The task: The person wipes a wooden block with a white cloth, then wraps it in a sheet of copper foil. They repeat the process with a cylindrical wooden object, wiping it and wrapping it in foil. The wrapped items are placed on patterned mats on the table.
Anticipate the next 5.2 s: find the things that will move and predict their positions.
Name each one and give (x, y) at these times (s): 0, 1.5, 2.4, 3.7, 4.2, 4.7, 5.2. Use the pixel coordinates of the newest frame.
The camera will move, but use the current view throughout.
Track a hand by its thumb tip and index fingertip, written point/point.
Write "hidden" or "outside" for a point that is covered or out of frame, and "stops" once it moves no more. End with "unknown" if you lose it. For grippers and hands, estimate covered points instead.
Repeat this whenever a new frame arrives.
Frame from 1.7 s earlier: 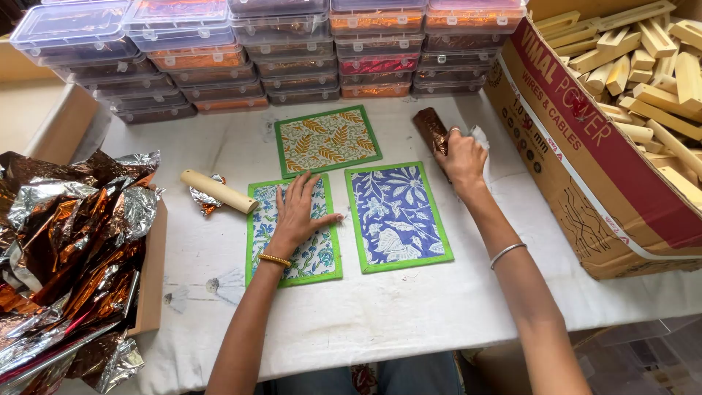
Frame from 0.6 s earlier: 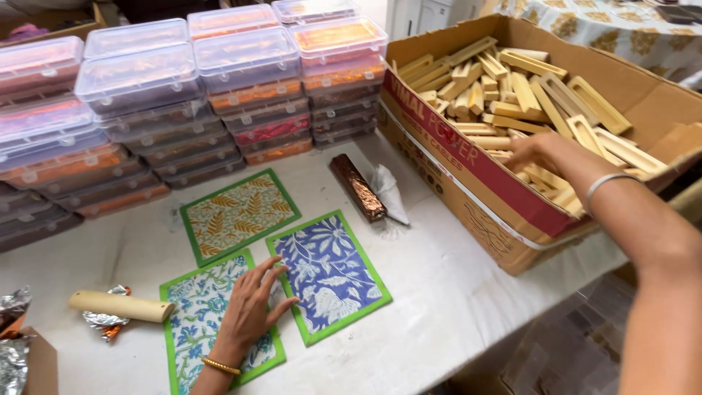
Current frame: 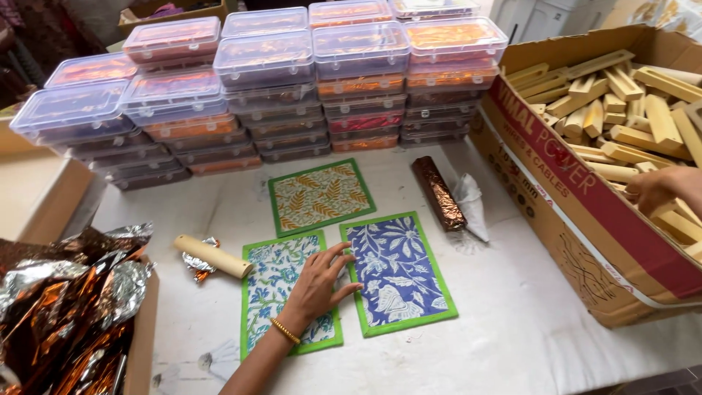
slotted wooden block: hidden hidden (617, 110) (651, 70) (400, 186) (322, 252) (340, 246)
left hand: (362, 287)/(351, 260) (367, 284)/(357, 259) (366, 284)/(358, 260) (326, 270)/(332, 257) (255, 252)/(263, 228) (326, 259)/(329, 250) (343, 266)/(330, 238)

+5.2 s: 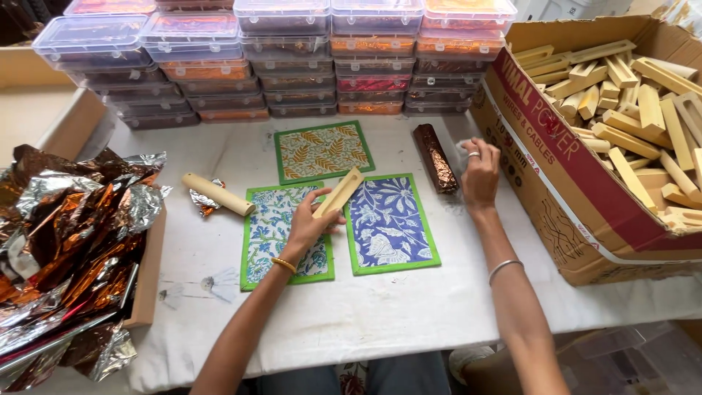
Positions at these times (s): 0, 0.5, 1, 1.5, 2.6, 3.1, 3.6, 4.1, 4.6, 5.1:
slotted wooden block: (337, 196) (347, 200) (353, 197) (351, 199) (355, 198) (352, 199) stops
white cloth: (466, 156) (333, 209) (351, 202) (370, 194) (336, 212) (363, 197) (371, 193) (338, 210) (358, 199) (371, 185)
right hand: (471, 152)/(466, 146) (347, 216)/(337, 203) (365, 204)/(350, 197) (380, 189)/(374, 190) (349, 211)/(338, 209) (371, 195)/(364, 193) (379, 188)/(372, 187) (353, 211)/(341, 205) (363, 203)/(350, 196) (381, 181)/(373, 179)

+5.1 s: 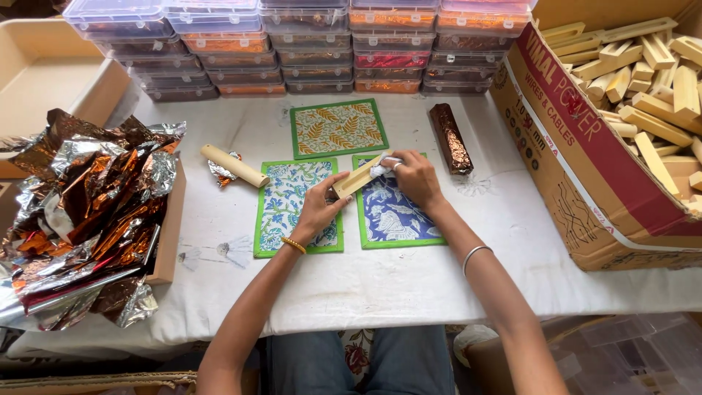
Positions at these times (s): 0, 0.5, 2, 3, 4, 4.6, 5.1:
white cloth: (383, 167) (346, 180) (343, 187) (377, 172) (350, 185) (363, 177) (380, 170)
right hand: (393, 165)/(385, 162) (355, 182)/(354, 172) (357, 181)/(350, 178) (384, 170)/(378, 167) (358, 186)/(355, 182) (374, 180)/(368, 177) (388, 171)/(381, 167)

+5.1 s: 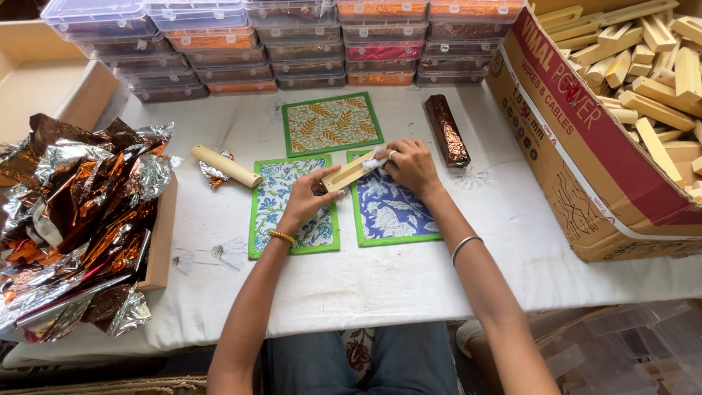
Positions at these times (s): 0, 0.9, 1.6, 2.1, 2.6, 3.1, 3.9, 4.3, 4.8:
white cloth: (376, 161) (328, 173) (333, 171) (377, 144) (330, 180) (375, 144) (373, 143) (327, 175) (371, 141)
left hand: (343, 197)/(339, 167) (341, 196)/(337, 172) (338, 190)/(324, 156) (336, 188)/(320, 153) (333, 195)/(327, 158) (337, 192)/(333, 161) (333, 188)/(320, 151) (335, 184)/(320, 154) (332, 180)/(330, 163)
right hand: (384, 163)/(377, 159) (346, 187)/(326, 174) (353, 187)/(331, 168) (389, 158)/(376, 141) (351, 188)/(327, 170) (393, 158)/(383, 138) (394, 162)/(371, 139) (350, 186)/(329, 166) (390, 153)/(376, 135)

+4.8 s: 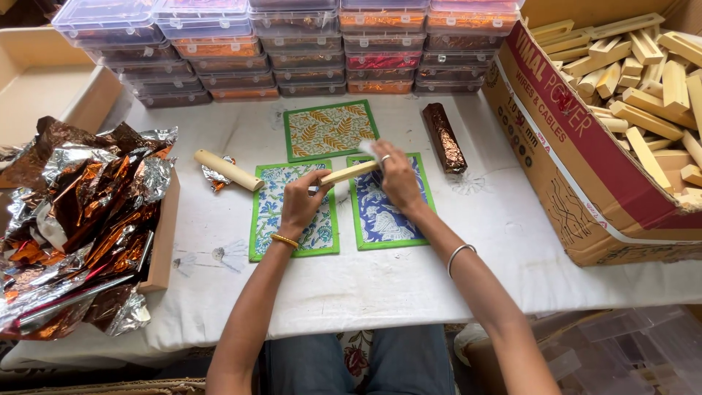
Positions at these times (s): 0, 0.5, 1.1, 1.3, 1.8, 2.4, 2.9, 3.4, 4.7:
white cloth: (370, 148) (331, 173) (342, 170) (345, 169) (354, 167) (359, 164) (362, 165) (364, 166) (370, 161)
left hand: (332, 186)/(330, 169) (326, 183)/(321, 162) (323, 183)/(332, 161) (334, 180)/(341, 164) (331, 178)/(343, 164) (324, 179)/(339, 160) (326, 177)/(327, 155) (322, 185)/(312, 171) (332, 186)/(331, 167)
right hand: (389, 160)/(375, 143) (352, 180)/(337, 167) (345, 190)/(334, 178) (334, 201)/(324, 187) (362, 174)/(355, 168) (370, 168)/(363, 161) (325, 211)/(319, 185) (379, 171)/(367, 157) (381, 164)/(373, 157)

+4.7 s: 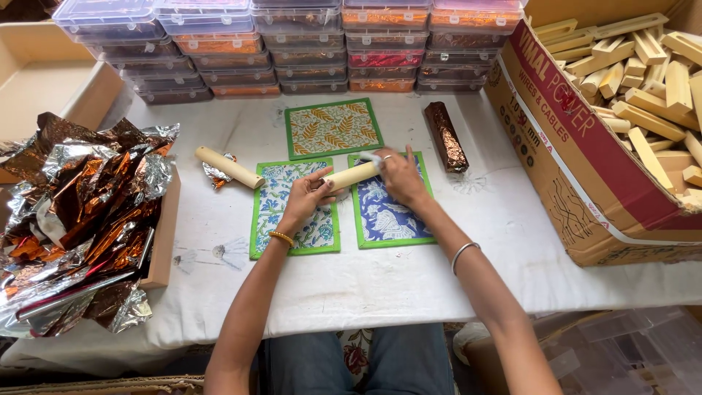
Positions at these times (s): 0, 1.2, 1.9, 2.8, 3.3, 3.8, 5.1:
slotted wooden block: (353, 176) (367, 176) (366, 174) (360, 169) (354, 171) (333, 151) (336, 152)
white cloth: (371, 159) (326, 187) (324, 180) (335, 173) (383, 156) (403, 153) (397, 156)
left hand: (332, 184)/(332, 166) (324, 173)/(329, 162) (315, 168)/(328, 163) (329, 177)/(327, 162) (339, 186)/(327, 169) (328, 174)/(324, 177) (328, 167)/(332, 184)
right hand: (382, 162)/(374, 155) (335, 198)/(326, 181) (343, 193)/(326, 171) (349, 186)/(333, 164) (385, 159)/(383, 148) (415, 143)/(405, 136) (393, 157)/(408, 135)

